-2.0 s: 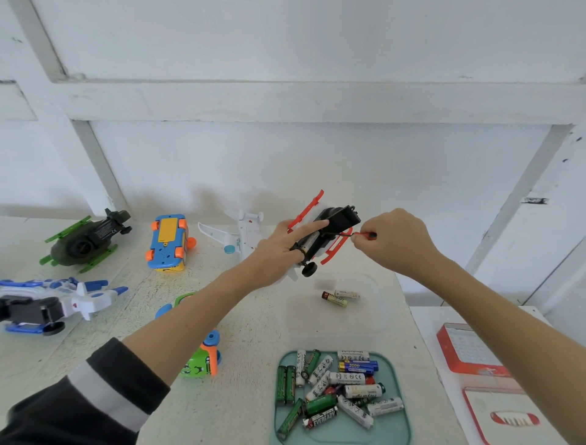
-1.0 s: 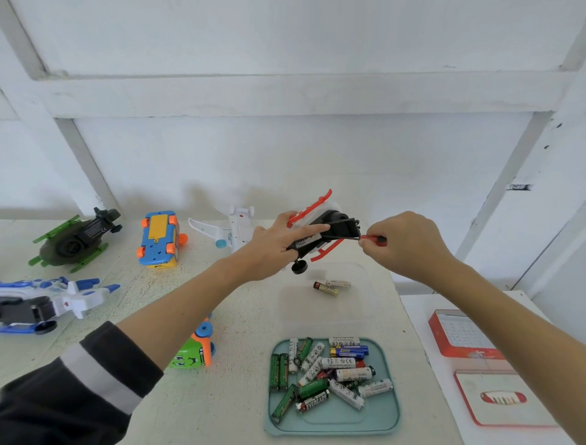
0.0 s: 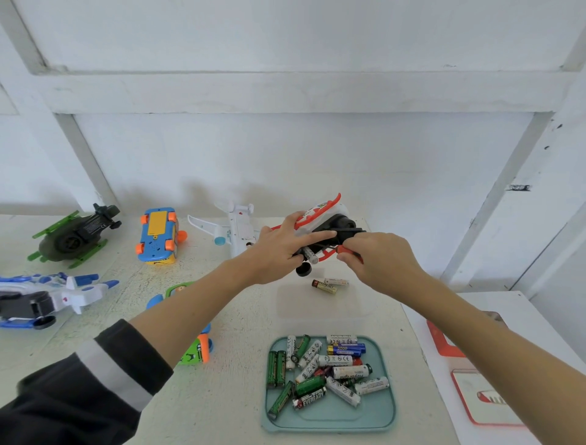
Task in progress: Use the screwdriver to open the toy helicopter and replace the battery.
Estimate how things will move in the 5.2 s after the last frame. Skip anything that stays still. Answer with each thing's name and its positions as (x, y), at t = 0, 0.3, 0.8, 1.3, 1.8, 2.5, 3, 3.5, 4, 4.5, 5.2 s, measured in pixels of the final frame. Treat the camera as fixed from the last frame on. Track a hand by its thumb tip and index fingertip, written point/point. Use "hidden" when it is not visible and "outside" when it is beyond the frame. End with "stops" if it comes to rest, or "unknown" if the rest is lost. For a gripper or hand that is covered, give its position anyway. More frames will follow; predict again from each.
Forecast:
red and white toy helicopter: (322, 231) (322, 231) (287, 214) (232, 213) (207, 248) (197, 262) (230, 254) (251, 255) (246, 251) (249, 251) (262, 253)
red-handled screwdriver: (344, 250) (343, 254) (342, 239) (304, 268) (254, 344) (230, 364) (236, 377) stops
white battery: (310, 256) (335, 302) (335, 302) (335, 302) hidden hidden hidden hidden hidden hidden hidden
green battery: (309, 386) (309, 386) (309, 386) (309, 386) (309, 386) (309, 386) (300, 353) (288, 311) (273, 257) (255, 265) (257, 278)
left hand: (300, 248)/(336, 227) (296, 248)/(333, 227) (270, 240)/(286, 200) (225, 247)/(224, 196) (193, 294)/(196, 233) (187, 307)/(191, 242) (220, 299)/(222, 230) (239, 296)/(243, 232) (241, 290)/(241, 226) (248, 300)/(246, 237) (257, 297)/(254, 239)
right hand: (337, 244)/(346, 251) (338, 245)/(338, 247) (347, 237)/(345, 242) (303, 272)/(303, 273) (249, 347)/(254, 336) (227, 368)/(237, 371) (296, 374)/(289, 369) (304, 377)/(300, 367) (285, 258)/(274, 244) (253, 274)/(264, 271) (269, 279)/(266, 280)

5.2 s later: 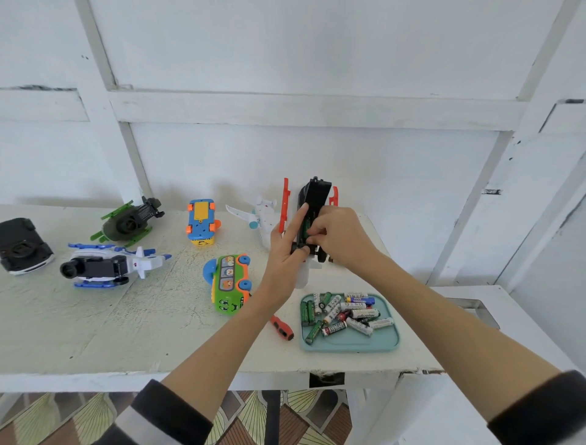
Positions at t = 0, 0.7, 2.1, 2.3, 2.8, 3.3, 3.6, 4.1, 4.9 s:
red and white toy helicopter: (308, 215) (312, 217) (300, 227) (305, 225) (307, 223) (304, 225) (310, 226) (312, 228) (291, 232)
green battery: (303, 233) hidden (297, 238) (301, 239) hidden hidden hidden hidden (287, 243)
black and white battery: (334, 328) (334, 328) (338, 242) (325, 229) (317, 240) hidden hidden hidden (295, 244)
left hand: (301, 248)/(304, 204) (305, 253)/(310, 206) (292, 253)/(293, 212) (297, 253)/(298, 209) (299, 255)/(298, 211) (296, 256)/(297, 214) (300, 256)/(302, 213) (299, 260)/(306, 216) (283, 261)/(283, 218)
right hand: (311, 234)/(308, 236) (310, 234)/(310, 241) (333, 246)/(329, 226) (320, 235)/(322, 224) (313, 242)/(303, 239) (311, 250)/(300, 235) (310, 249)/(303, 242) (310, 248)/(304, 237) (317, 336)/(305, 330)

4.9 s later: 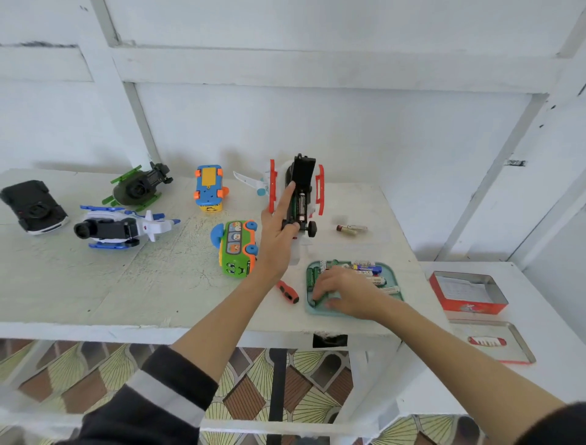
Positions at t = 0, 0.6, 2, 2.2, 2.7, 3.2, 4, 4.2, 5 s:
red and white toy helicopter: (299, 196) (296, 195) (311, 191) (309, 188) (303, 194) (300, 193) (296, 183) (297, 182) (273, 164)
green battery: (317, 299) (339, 220) (315, 205) (312, 203) (302, 203) (301, 198) hidden hidden hidden
left hand: (290, 226)/(290, 182) (288, 225)/(286, 181) (302, 230)/(303, 183) (300, 229)/(300, 183) (300, 225)/(298, 181) (303, 218)/(282, 176) (308, 219)/(276, 175) (306, 219)/(276, 175) (287, 197)/(245, 161)
right hand: (321, 300)/(311, 294) (341, 221)/(329, 213) (306, 207)/(309, 199) (306, 205)/(307, 199) (322, 162)/(319, 150) (317, 175)/(308, 167) (309, 201)/(305, 197) (307, 198)/(303, 190) (317, 215)/(310, 213)

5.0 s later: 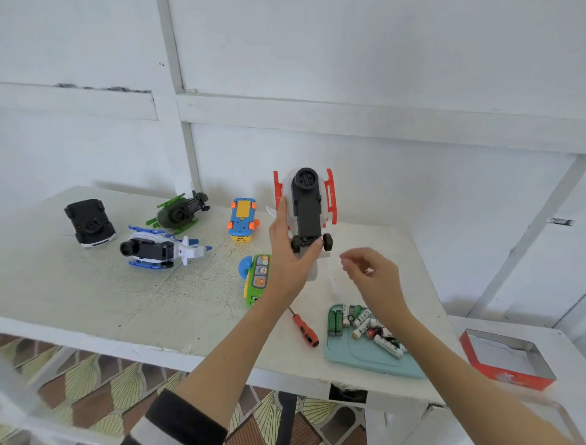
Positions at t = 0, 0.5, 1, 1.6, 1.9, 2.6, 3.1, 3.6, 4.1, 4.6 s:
red and white toy helicopter: (307, 207) (298, 218) (308, 217) (326, 212) (324, 213) (327, 215) (324, 219) (327, 221) (319, 221) (318, 222)
red-handled screwdriver: (299, 322) (299, 323) (327, 303) (380, 219) (376, 221) (376, 217) (363, 214) (363, 214) (362, 221) (363, 225)
left hand: (317, 239)/(281, 202) (310, 249)/(276, 212) (320, 245)/(287, 208) (341, 244)/(308, 200) (342, 245)/(305, 202) (336, 247)/(308, 206) (332, 248)/(306, 207) (335, 250)/(309, 210) (331, 249)/(304, 206) (328, 250)/(302, 212)
right hand: (345, 259)/(339, 257) (299, 350)/(302, 327) (337, 298)/(330, 296) (399, 215)/(388, 217) (398, 218)/(385, 220) (396, 213)/(386, 218) (355, 196)/(363, 207) (349, 202)/(354, 205) (352, 222)/(359, 221) (354, 215)/(368, 218)

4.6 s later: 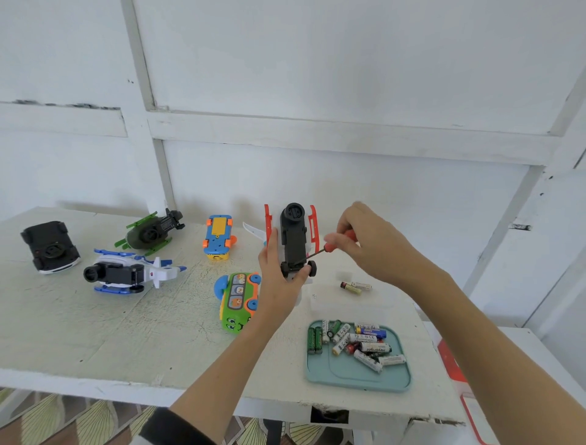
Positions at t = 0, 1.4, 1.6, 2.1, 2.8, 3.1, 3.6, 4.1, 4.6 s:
red and white toy helicopter: (293, 239) (286, 236) (286, 237) (293, 243) (278, 213) (245, 213) (225, 229) (235, 231) (273, 226)
red-handled screwdriver: (330, 247) (320, 245) (319, 244) (321, 250) (343, 223) (322, 261) (281, 325) (280, 331) (282, 333)
left hand: (304, 267)/(276, 229) (299, 265)/(267, 227) (299, 266)/(267, 228) (303, 275)/(275, 232) (292, 244)/(257, 205) (263, 242)/(224, 206) (243, 263)/(201, 223) (251, 266)/(213, 227) (288, 258)/(253, 215)
right hand: (326, 232)/(340, 235) (317, 225)/(336, 229) (322, 235)/(323, 225) (316, 229)/(332, 238) (347, 229)/(349, 237) (323, 266)/(326, 270) (276, 332)/(289, 341) (274, 339)/(287, 326) (273, 230)/(279, 189)

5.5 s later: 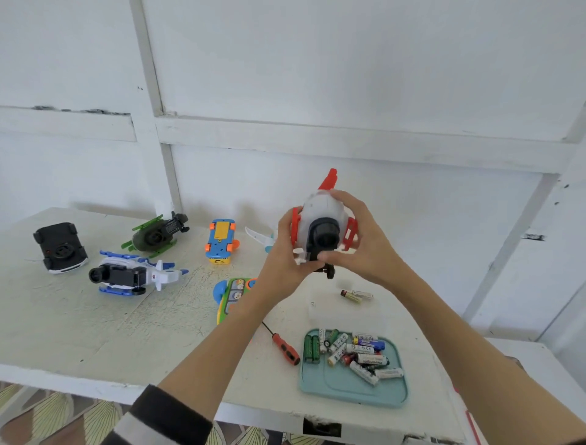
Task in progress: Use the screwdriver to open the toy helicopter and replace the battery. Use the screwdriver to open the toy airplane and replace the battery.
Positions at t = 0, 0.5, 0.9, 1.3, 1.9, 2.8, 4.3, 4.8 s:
red and white toy helicopter: (323, 226) (348, 237) (342, 223) (326, 214) (341, 221) (338, 246) stops
white toy airplane: (267, 240) (267, 240) (267, 240) (267, 240) (267, 240) (267, 240) (280, 230) (280, 223)
left hand: (325, 258)/(303, 210) (322, 260)/(334, 219) (321, 242)/(308, 218) (328, 210)/(307, 193) (347, 227)/(334, 199) (339, 253)/(331, 230) (276, 248)/(265, 229) (267, 240)/(270, 224)
right hand: (315, 252)/(329, 194) (362, 208)/(338, 220) (347, 219)/(346, 200) (345, 221)/(332, 194) (350, 208)/(344, 199) (345, 228)/(338, 223) (275, 261)/(283, 240) (278, 251)/(281, 233)

